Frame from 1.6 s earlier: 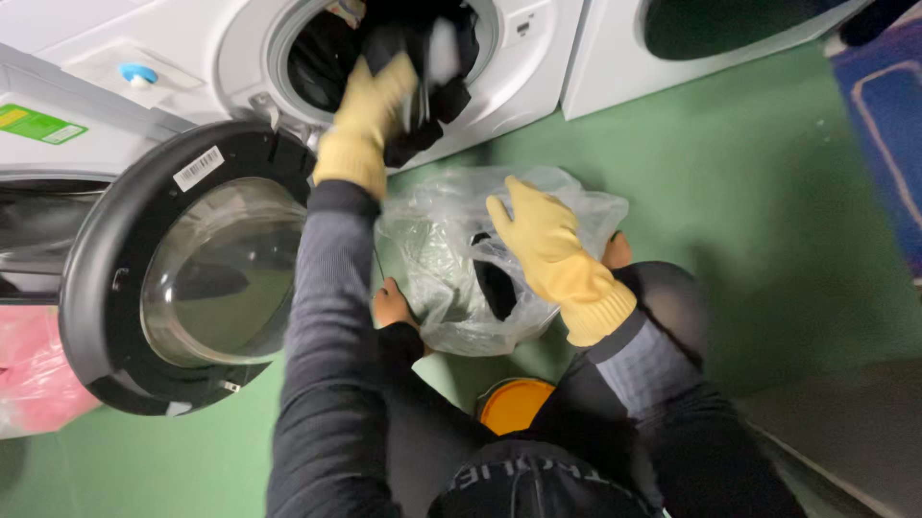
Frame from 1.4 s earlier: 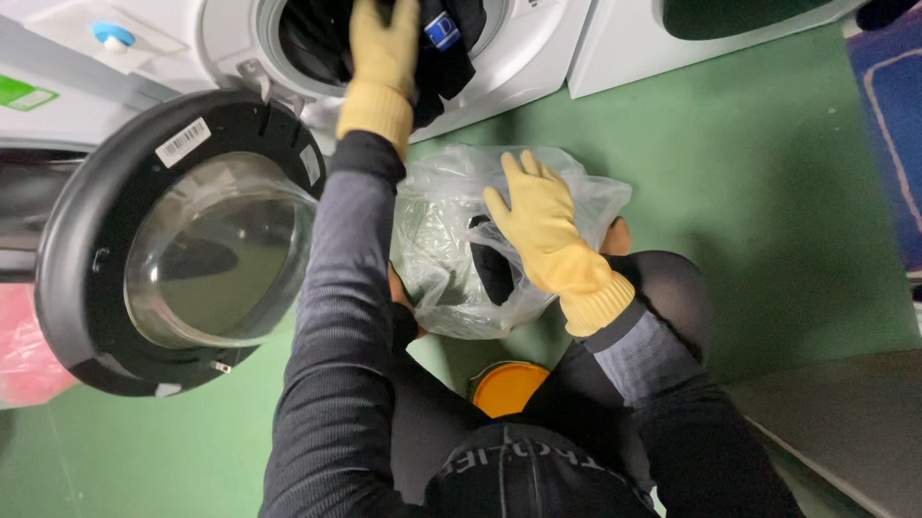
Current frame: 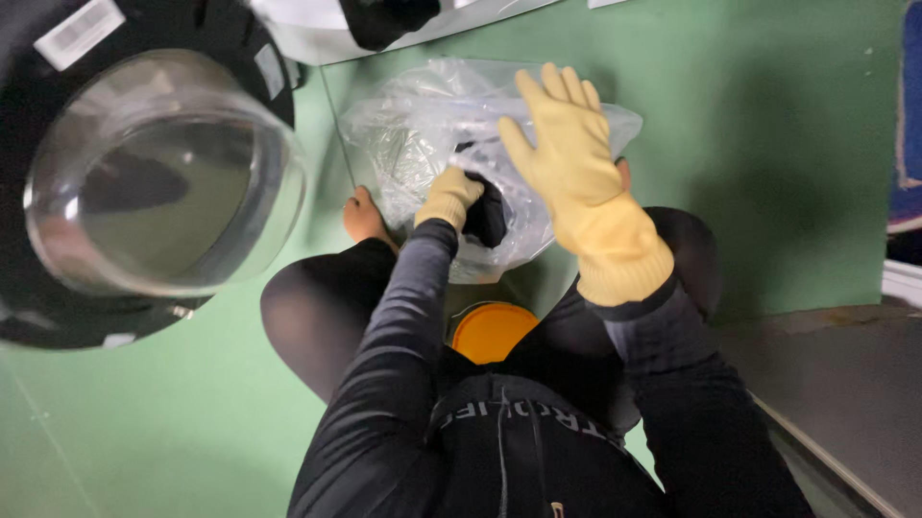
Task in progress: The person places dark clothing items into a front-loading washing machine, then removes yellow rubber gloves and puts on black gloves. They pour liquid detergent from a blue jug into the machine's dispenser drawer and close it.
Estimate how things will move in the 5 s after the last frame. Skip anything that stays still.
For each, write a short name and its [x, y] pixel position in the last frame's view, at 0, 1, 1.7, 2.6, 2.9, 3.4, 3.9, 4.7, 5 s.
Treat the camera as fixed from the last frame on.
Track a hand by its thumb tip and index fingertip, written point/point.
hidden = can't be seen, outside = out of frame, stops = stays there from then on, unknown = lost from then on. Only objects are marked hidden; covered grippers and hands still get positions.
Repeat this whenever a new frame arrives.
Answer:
plain black garment: [484, 210] [421, 154] outside outside stops
yellow rubber glove: [588, 187] [553, 198] [587, 205] [567, 188] [553, 195] [588, 189] [606, 228] [552, 262] [537, 203]
yellow rubber glove: [448, 200] [341, 218] [342, 62] [396, 141] [391, 238] [387, 231] [369, 233] [383, 246] [377, 208]
left hand: [480, 186]/[466, 174] [400, 152]/[345, 85] outside [471, 99]/[433, 17] [460, 191]/[412, 129] [440, 195]/[400, 141] [421, 197]/[378, 150] [443, 213]/[404, 163] [428, 162]/[393, 116]
right hand: [504, 122]/[523, 73] [484, 158]/[477, 121] [494, 122]/[525, 49] [480, 153]/[507, 67] [475, 164]/[490, 89] [528, 128]/[525, 84] [539, 192]/[551, 148] [475, 227]/[478, 180] [472, 179]/[479, 136]

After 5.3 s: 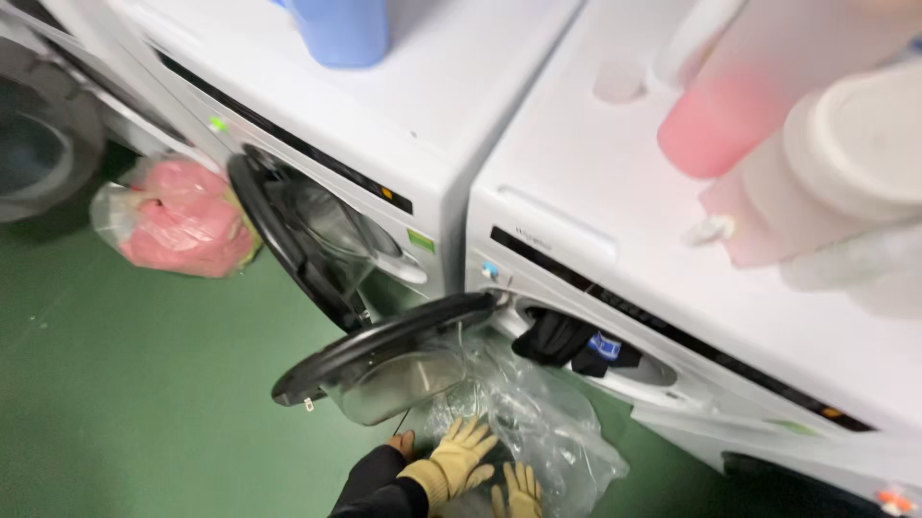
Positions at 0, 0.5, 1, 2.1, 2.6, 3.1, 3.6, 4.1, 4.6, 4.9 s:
yellow rubber glove: [521, 495] outside outside outside outside outside outside outside outside outside
yellow rubber glove: [449, 463] outside outside outside outside outside outside outside outside outside
left hand: [491, 475]/[496, 435] [418, 436]/[411, 421] [112, 504]/[162, 478] outside outside outside outside outside outside outside
right hand: [489, 486]/[506, 450] outside/[374, 457] outside outside outside outside outside outside outside outside

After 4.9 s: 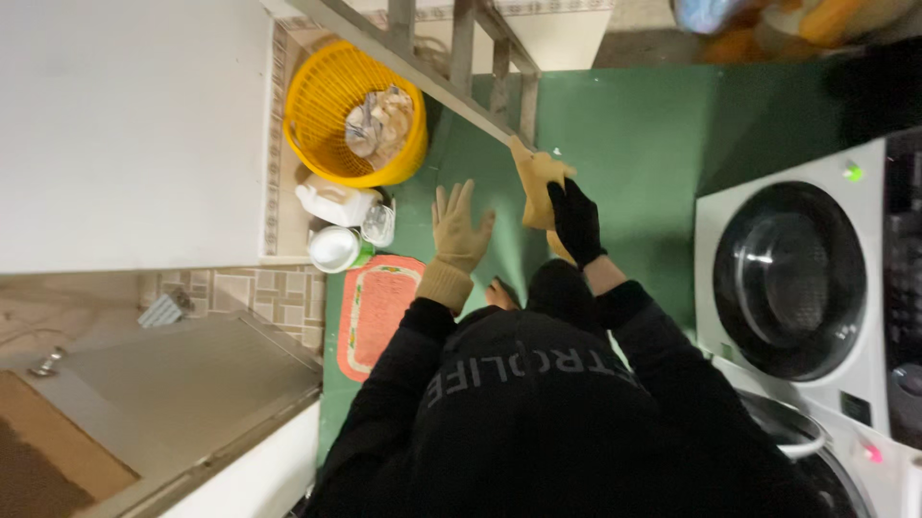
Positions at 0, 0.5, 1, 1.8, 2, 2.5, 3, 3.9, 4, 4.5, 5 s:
yellow rubber glove: [542, 190] outside outside outside stops
yellow rubber glove: [455, 248] [426, 132] [418, 96] [423, 75] [429, 90] [424, 96] [433, 86] [455, 74] [454, 70] [436, 53] [445, 86]
black fabric glove: [575, 220] [477, 27] [408, 2] [445, 35] [455, 54] [444, 52] [460, 52] [477, 45] [475, 39] [457, 23] [468, 30]
left hand: [491, 214]/[468, 182] [456, 100]/[427, 69] [436, 64]/[397, 51] [433, 47]/[408, 26] [434, 56]/[413, 41] [438, 90]/[405, 53] [434, 56]/[419, 38] [462, 44]/[446, 24] [463, 43]/[448, 26] [450, 25]/[428, 3] [434, 30]/outside
right hand: [552, 188]/[556, 179] [443, 5]/outside [390, 16]/outside [410, 36]/[401, 41] [415, 54]/[416, 69] [411, 46]/[410, 71] [425, 47]/[427, 62] [443, 38]/[446, 60] [445, 36]/[444, 53] [422, 16]/[425, 41] [438, 52]/[438, 48]

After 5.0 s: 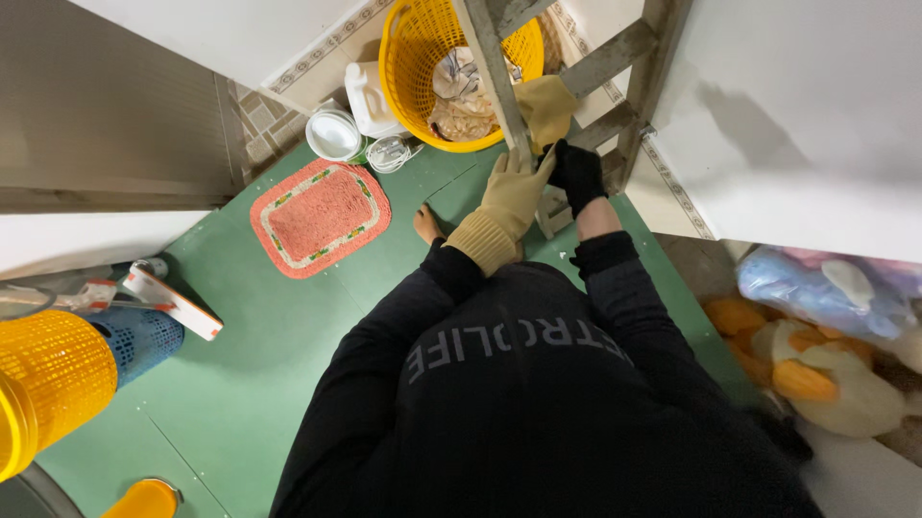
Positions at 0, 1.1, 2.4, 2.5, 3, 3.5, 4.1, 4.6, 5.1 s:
yellow rubber glove: [504, 209] [497, 191] [559, 112] [551, 108] [541, 110] [548, 116] stops
black fabric glove: [578, 174] [568, 156] [610, 55] [584, 48] [575, 70] [535, 177] [505, 221] [485, 267] [477, 267]
left hand: [536, 183]/[556, 142] [545, 179]/[545, 141] [497, 253]/[508, 226] [502, 250]/[516, 219] [492, 235]/[498, 204] [485, 142]/[491, 142] [454, 184]/[467, 186] [444, 227]/[459, 229] [413, 228]/[424, 219]
right hand: [541, 160]/[547, 154] [545, 122]/[531, 124] [585, 30]/[581, 34] [561, 22]/[555, 30] [567, 32]/[566, 11] [540, 123]/[499, 121] [510, 180]/[476, 162] [485, 230]/[459, 210] [478, 229]/[440, 212]

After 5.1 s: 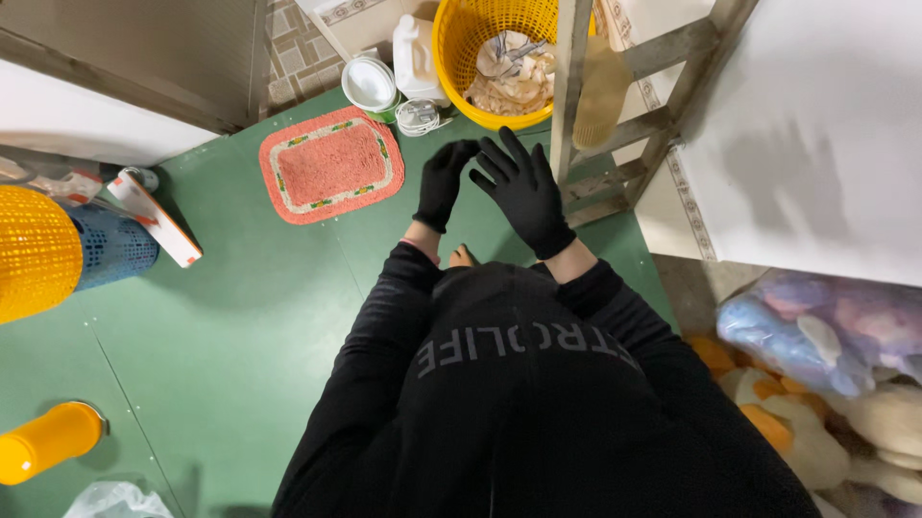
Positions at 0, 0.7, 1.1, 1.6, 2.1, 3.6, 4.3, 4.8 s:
black fabric glove: [524, 194] [548, 190] [547, 187] [552, 192] [558, 200] [565, 189] [565, 190] [553, 197]
left hand: [462, 151]/[473, 149] [458, 146]/[465, 151] [497, 143]/[500, 150] [479, 131]/[485, 142] [481, 146]/[486, 156] [483, 154]/[489, 166] [512, 172]/[514, 169] [478, 151]/[494, 168]
right hand: [538, 152]/[501, 132] [541, 148]/[501, 140] [541, 142]/[506, 137] [539, 152]/[502, 143] [541, 157]/[503, 159] [520, 178]/[530, 139] [523, 180]/[532, 138] [519, 198]/[507, 169]

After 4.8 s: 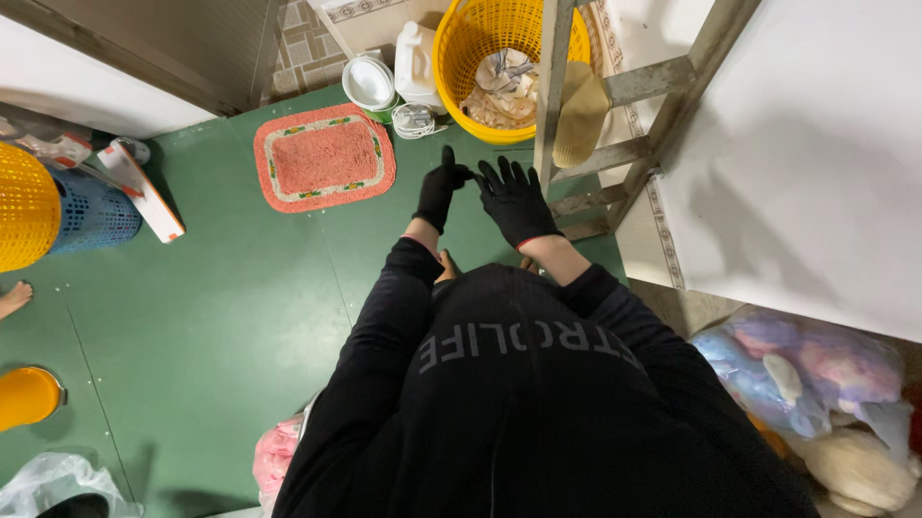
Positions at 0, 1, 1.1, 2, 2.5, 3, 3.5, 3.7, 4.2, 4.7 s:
black fabric glove: [514, 203] [405, 165] [444, 168] [556, 147] [580, 78] [578, 85] [587, 90] stops
left hand: [453, 153]/[469, 171] [421, 146]/[421, 156] [466, 165]/[456, 171] [448, 188]/[458, 181] [460, 190]/[464, 181] [505, 198]/[494, 179] [510, 171]/[492, 126] [512, 170]/[496, 130] [495, 157]/[490, 142] [497, 161]/[495, 147]
right hand: [485, 202]/[477, 173] [527, 239]/[519, 205] [521, 225]/[518, 186] [567, 158]/[585, 136] [580, 92]/[606, 51] [561, 122]/[584, 77] [505, 162]/[497, 178] [514, 164]/[507, 173] [492, 143]/[494, 148] [491, 142]/[503, 153]

